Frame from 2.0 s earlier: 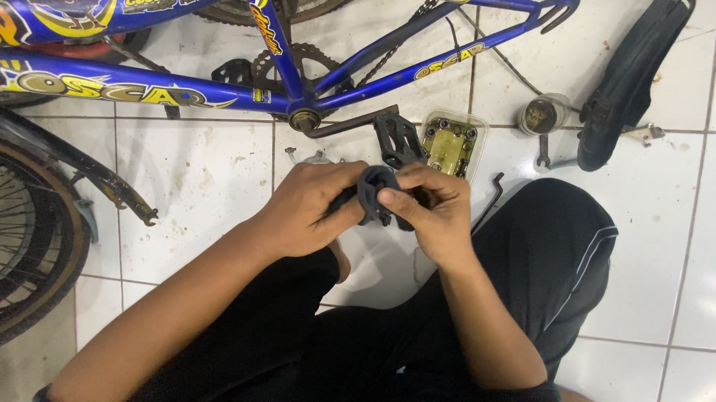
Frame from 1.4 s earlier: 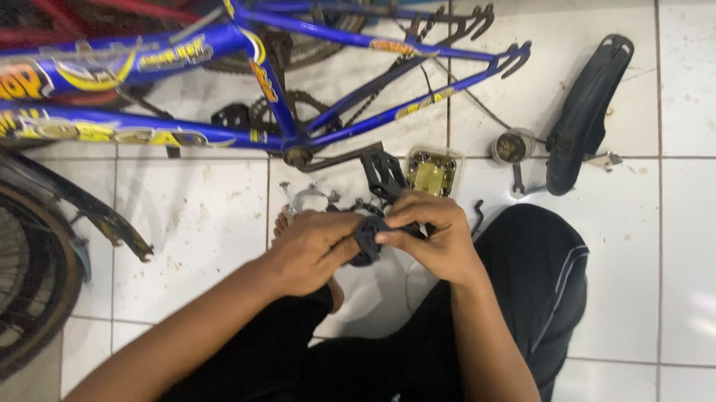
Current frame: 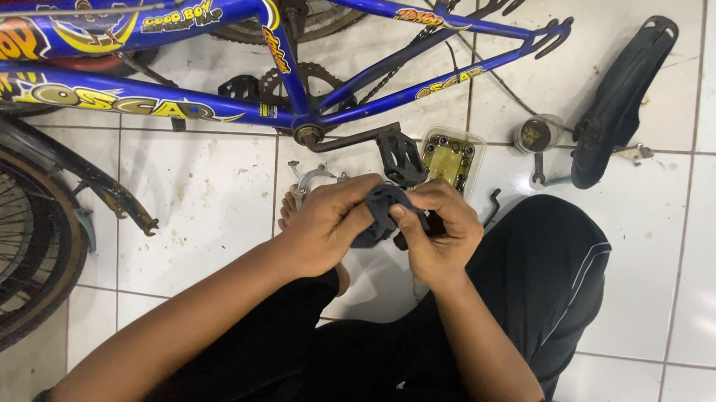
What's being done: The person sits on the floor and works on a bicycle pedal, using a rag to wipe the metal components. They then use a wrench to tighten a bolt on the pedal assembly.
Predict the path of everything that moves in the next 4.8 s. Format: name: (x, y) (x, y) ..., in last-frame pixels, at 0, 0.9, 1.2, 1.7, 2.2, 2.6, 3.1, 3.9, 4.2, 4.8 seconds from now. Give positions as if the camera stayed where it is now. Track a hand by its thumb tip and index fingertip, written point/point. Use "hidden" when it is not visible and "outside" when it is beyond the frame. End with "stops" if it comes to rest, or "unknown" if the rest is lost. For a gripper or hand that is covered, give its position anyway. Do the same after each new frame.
dark grey rag: (383, 213) (379, 217) (384, 212) (381, 215) (372, 222) (371, 223) (375, 219) (372, 224) stops
right hand: (397, 202)/(401, 197) (394, 201)/(396, 207) (387, 209)/(396, 210) (389, 207)/(394, 209) (385, 208)/(395, 208) (391, 202)/(395, 206) (383, 210)/(391, 201) (385, 215)/(391, 200) (413, 193)/(393, 200) (417, 204)/(409, 166)

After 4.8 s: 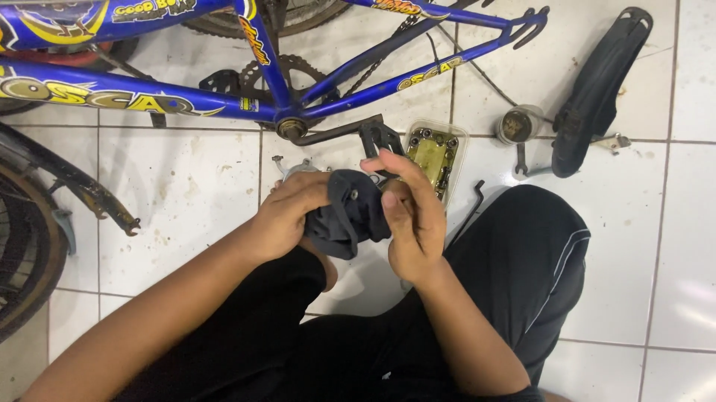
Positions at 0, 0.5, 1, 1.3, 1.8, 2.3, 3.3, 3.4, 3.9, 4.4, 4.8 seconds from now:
left hand: (347, 190)/(371, 197) (349, 187)/(368, 202) (349, 193)/(373, 205) (349, 193)/(367, 198) (345, 191)/(367, 183) (346, 194)/(369, 185) (348, 187)/(367, 183) (350, 185)/(369, 178) (345, 185)/(362, 183) (352, 183)/(365, 186) (356, 179)/(368, 187)
right hand: (396, 189)/(387, 152) (356, 202)/(371, 177) (358, 202)/(377, 193) (356, 201)/(374, 204) (351, 209)/(360, 210) (353, 217)/(372, 229) (356, 201)/(383, 220) (362, 198)/(391, 214) (357, 203)/(388, 222) (363, 199)/(393, 219) (363, 198)/(393, 219)

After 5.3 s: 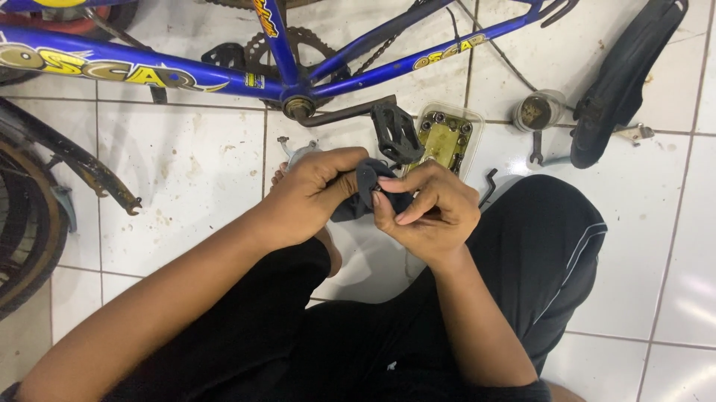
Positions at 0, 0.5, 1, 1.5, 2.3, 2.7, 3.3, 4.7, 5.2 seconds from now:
dark grey rag: (367, 188) (363, 190) (364, 187) (369, 184) (367, 187) (368, 187) (367, 194) (361, 206) (366, 196)
small metal nut: (377, 186) (383, 177) (378, 181) (381, 177) (379, 180) (384, 172) (384, 179) (381, 189) (386, 181)
left hand: (365, 168)/(375, 182) (365, 167)/(380, 172) (370, 165)/(369, 187) (368, 165)/(372, 179) (367, 167)/(386, 162) (364, 168)/(384, 157) (370, 171)/(385, 166) (368, 179)/(388, 178) (375, 169)/(392, 166)
right hand: (370, 193)/(402, 221) (383, 183)/(410, 211) (372, 185)/(401, 216) (374, 182)/(405, 211) (375, 187)/(406, 213) (379, 178)/(411, 206) (379, 185)/(413, 209) (373, 195)/(410, 218) (383, 186)/(414, 210)

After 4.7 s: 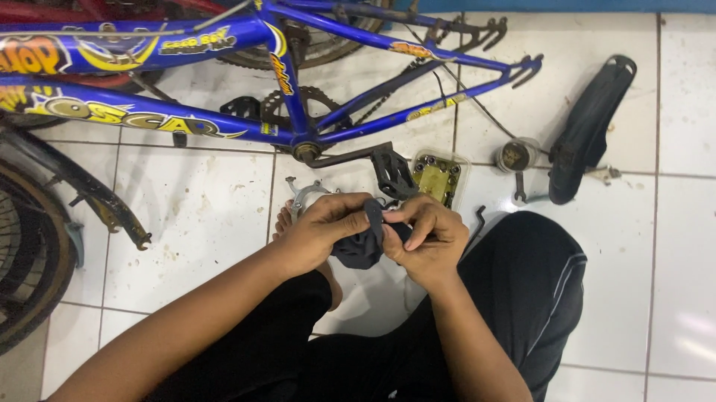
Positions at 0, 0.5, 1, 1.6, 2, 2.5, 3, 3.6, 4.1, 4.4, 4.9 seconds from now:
dark grey rag: (366, 236) (369, 230) (369, 235) (368, 232) (365, 235) (368, 227) (367, 220) (333, 279) stops
small metal nut: (384, 220) (387, 214) (385, 215) (382, 216) (380, 218) (377, 212) (367, 209) hidden hidden hidden hidden
left hand: (372, 212)/(390, 211) (378, 204)/(392, 201) (373, 206)/(387, 204) (372, 207)/(383, 210) (370, 208)/(386, 204) (372, 202)/(383, 207) (360, 198)/(371, 203) (327, 269)/(328, 279) (315, 238)/(318, 236) (308, 219)/(293, 196) (315, 222)/(302, 212)
right hand: (377, 225)/(409, 245) (385, 218)/(413, 239) (378, 221)/(409, 242) (374, 222)/(406, 244) (375, 224)/(407, 248) (373, 215)/(403, 242) (364, 214)/(387, 235) (376, 207)/(389, 191) (341, 210)/(332, 213) (331, 219)/(329, 210) (333, 214)/(334, 212)

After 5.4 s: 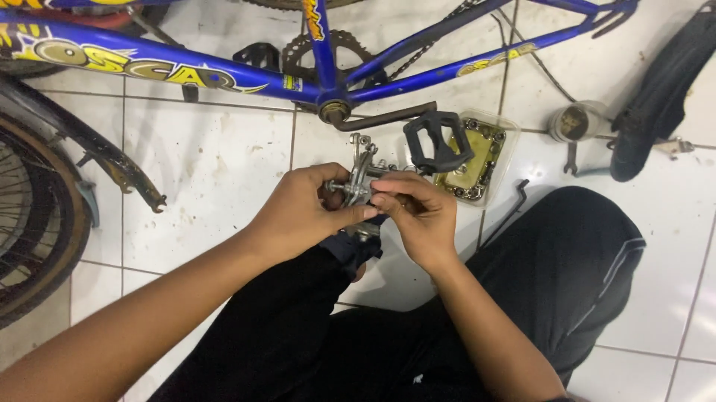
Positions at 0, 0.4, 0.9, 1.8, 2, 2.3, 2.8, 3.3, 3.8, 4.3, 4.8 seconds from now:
small metal nut: (371, 193) (419, 196) (436, 195) (436, 195) (438, 194) (441, 194) (440, 199) (446, 206) (440, 206) stops
silver brake caliper: (358, 182) (409, 191) (434, 185) (432, 185) (432, 185) (437, 183) (438, 185) (443, 188) (441, 189) (437, 191) (434, 189)
left hand: (369, 212)/(352, 190) (404, 212)/(398, 196) (434, 209)/(424, 193) (433, 202)/(434, 196) (432, 203)/(430, 198) (435, 203)/(434, 196) (435, 211)/(435, 197) (433, 217)/(433, 197) (428, 220)/(427, 200) (421, 213)/(423, 200) (421, 209)/(423, 199)
right hand: (374, 194)/(377, 181) (420, 200)/(425, 185) (440, 197)/(442, 182) (444, 194)/(440, 186) (445, 196)/(441, 187) (447, 198)/(446, 188) (447, 199)/(440, 189) (454, 207)/(441, 195) (455, 194)/(433, 229) (507, 199)/(430, 226) (503, 254)/(436, 218)

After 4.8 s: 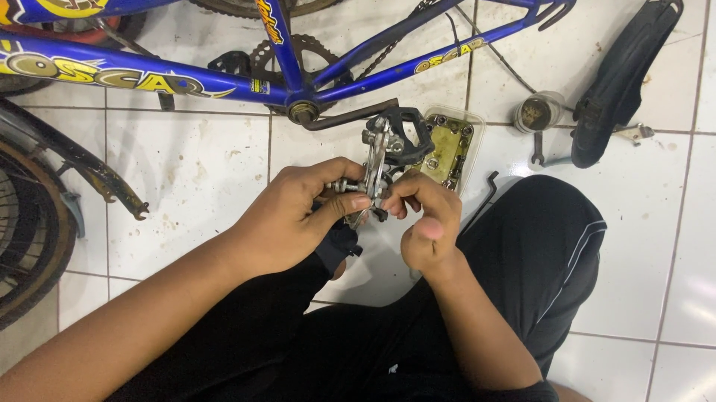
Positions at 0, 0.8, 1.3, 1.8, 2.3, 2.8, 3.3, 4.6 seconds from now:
silver brake caliper: (374, 178) (376, 181) (372, 195) (366, 190) (368, 191) (371, 177) (364, 174) (311, 183)
left hand: (364, 197)/(369, 189) (363, 211)/(369, 201) (366, 207)/(374, 207) (355, 204)/(368, 200) (362, 206)/(372, 207) (361, 200)/(369, 189) (355, 196)/(361, 181) (317, 187)/(316, 186)
right hand: (438, 235)/(387, 208) (379, 207)/(382, 215) (378, 219)/(390, 222) (378, 208)/(380, 221) (380, 210)/(379, 218) (397, 196)/(381, 212) (378, 192)/(362, 206) (364, 223)/(350, 197)

